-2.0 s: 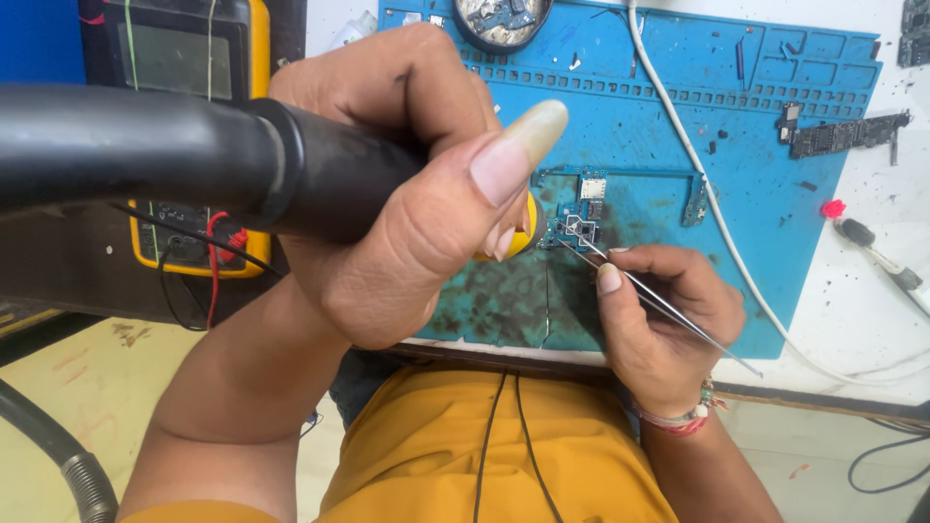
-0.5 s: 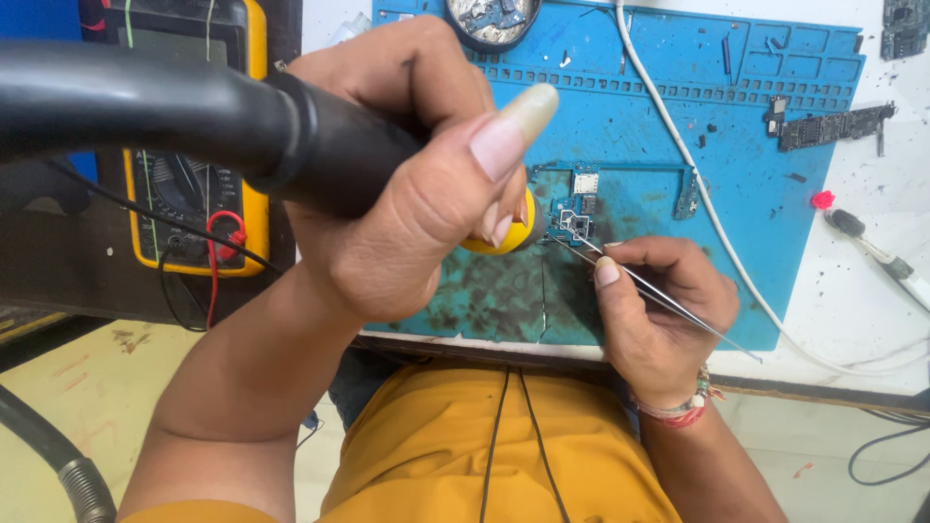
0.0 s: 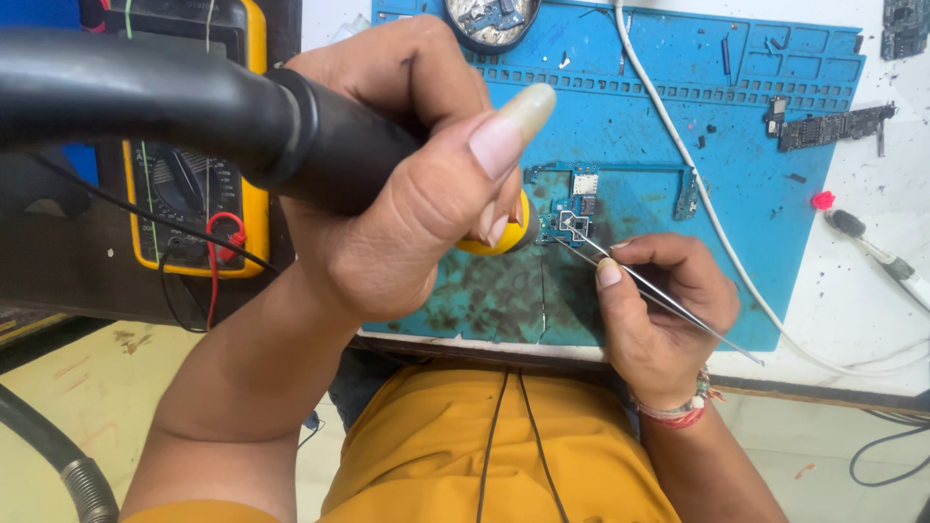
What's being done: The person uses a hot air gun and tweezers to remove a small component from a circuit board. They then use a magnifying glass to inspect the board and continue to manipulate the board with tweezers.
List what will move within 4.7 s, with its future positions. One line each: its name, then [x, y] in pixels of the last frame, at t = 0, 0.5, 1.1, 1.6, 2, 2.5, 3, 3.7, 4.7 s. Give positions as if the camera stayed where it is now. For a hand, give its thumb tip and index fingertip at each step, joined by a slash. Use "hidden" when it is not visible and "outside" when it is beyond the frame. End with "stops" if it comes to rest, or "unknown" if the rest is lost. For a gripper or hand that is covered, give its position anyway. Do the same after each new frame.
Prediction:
black and yellow hot air gun: [366, 157] [360, 151] [359, 154] [348, 144] [345, 142] [346, 135] [350, 146] [335, 141] [335, 142]
left hand: [515, 113]/[452, 187] [515, 102]/[446, 185] [513, 110]/[449, 184] [502, 97]/[444, 179] [502, 97]/[444, 179] [505, 92]/[453, 174] [513, 106]/[455, 186] [504, 103]/[447, 191] [500, 100]/[451, 194]
right hand: [613, 262]/[628, 252] [612, 261]/[628, 254] [614, 262]/[630, 253] [617, 260]/[629, 259] [611, 262]/[628, 255] [609, 261]/[626, 255] [604, 261]/[621, 256] [597, 259]/[615, 254] [591, 259]/[612, 253]

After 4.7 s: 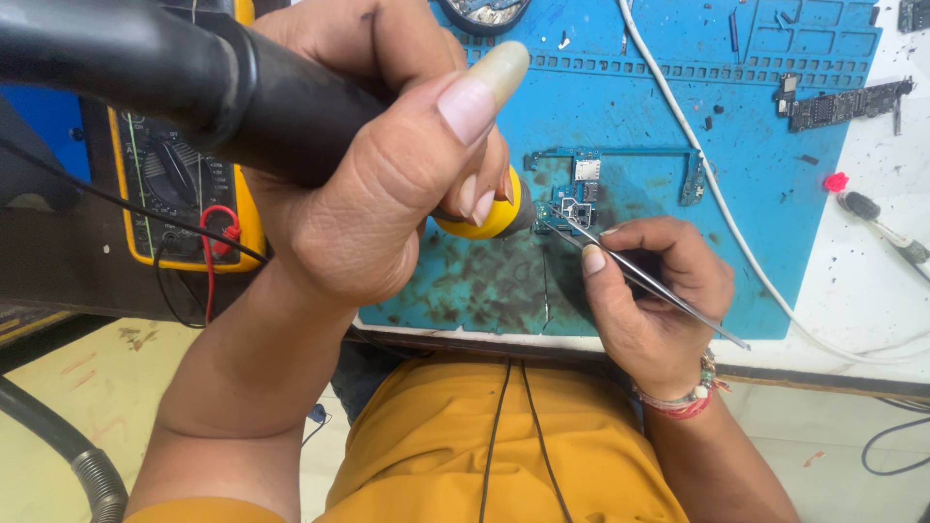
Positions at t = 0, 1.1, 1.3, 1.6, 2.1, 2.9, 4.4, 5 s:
black and yellow hot air gun: [317, 119] [308, 116] [307, 116] [306, 118] [303, 119] [296, 119] [294, 112] [106, 404]
left hand: [488, 73]/[440, 174] [483, 71]/[436, 171] [483, 70]/[436, 171] [487, 69]/[439, 171] [484, 69]/[442, 170] [481, 74]/[431, 169] [487, 57]/[435, 158] outside/[54, 376]

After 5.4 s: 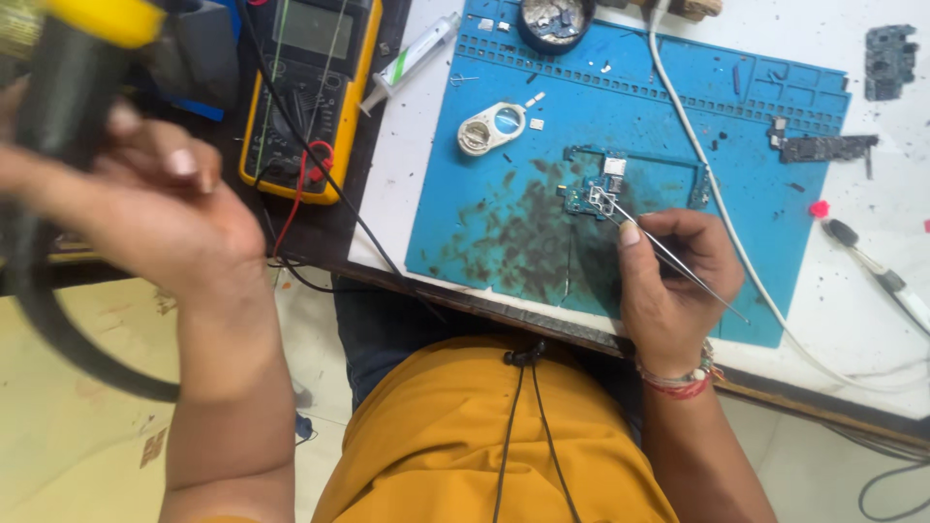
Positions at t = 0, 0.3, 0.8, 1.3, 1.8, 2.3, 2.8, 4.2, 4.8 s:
black and yellow hot air gun: [80, 65] [124, 53] [168, 66] stops
metal tweezers: [671, 259] [669, 264] [663, 255] [657, 253] [659, 249] [661, 252] [659, 244] [639, 209] [624, 207]
white pocket magnifier: [490, 129] [490, 129] [490, 129] [490, 129] [490, 129] [484, 115] [481, 120] [553, 175] [541, 184]
left hand: [4, 184]/[71, 100] [88, 156]/[77, 101] [121, 161]/[229, 168] [211, 165]/[152, 152] [506, 158]/[481, 93] [508, 143]/[477, 83] [502, 136]/[472, 90] [551, 188]/[552, 134] [546, 194]/[537, 148]
right hand: [632, 227]/[651, 225] [628, 231]/[644, 228] [624, 227]/[643, 220] [618, 223]/[637, 217] [623, 222]/[642, 212] [628, 225]/[647, 216] [629, 215]/[645, 206] [605, 206]/[621, 172] [583, 215]/[602, 170]

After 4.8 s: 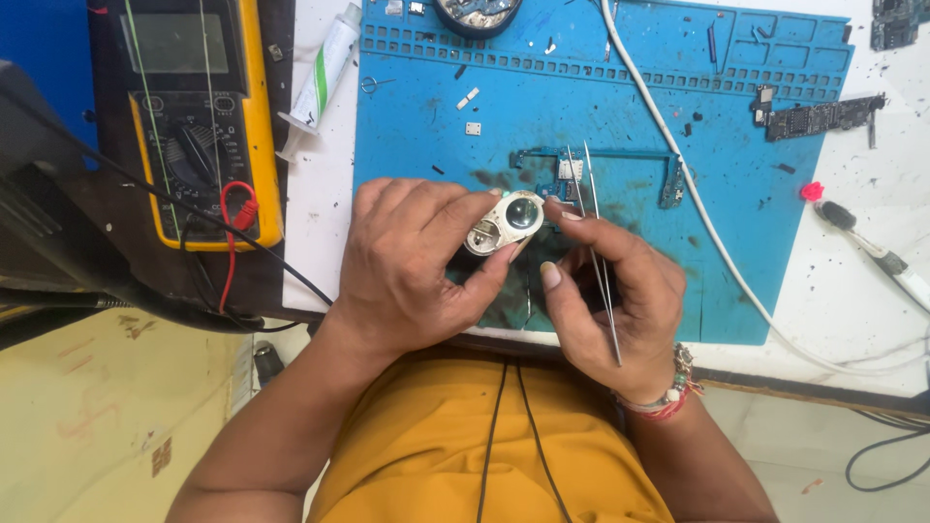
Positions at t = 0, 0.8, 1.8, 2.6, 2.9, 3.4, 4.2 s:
metal tweezers: [599, 256] [586, 250] [602, 254] [604, 256] [606, 256] [604, 256] [643, 317]
white pocket magnifier: [504, 224] [493, 204] [506, 226] [506, 226] [506, 226] [506, 227] [366, 182]
left hand: [509, 246]/[491, 198] [501, 227]/[477, 179] [506, 247]/[496, 202] [508, 251]/[497, 203] [507, 251]/[499, 202] [509, 250]/[501, 202] [491, 293]/[493, 261]
right hand: [554, 263]/[569, 218] [543, 278]/[560, 221] [562, 256]/[573, 220] [560, 267]/[576, 226] [561, 266]/[578, 228] [561, 265]/[577, 224] [613, 286]/[642, 257]

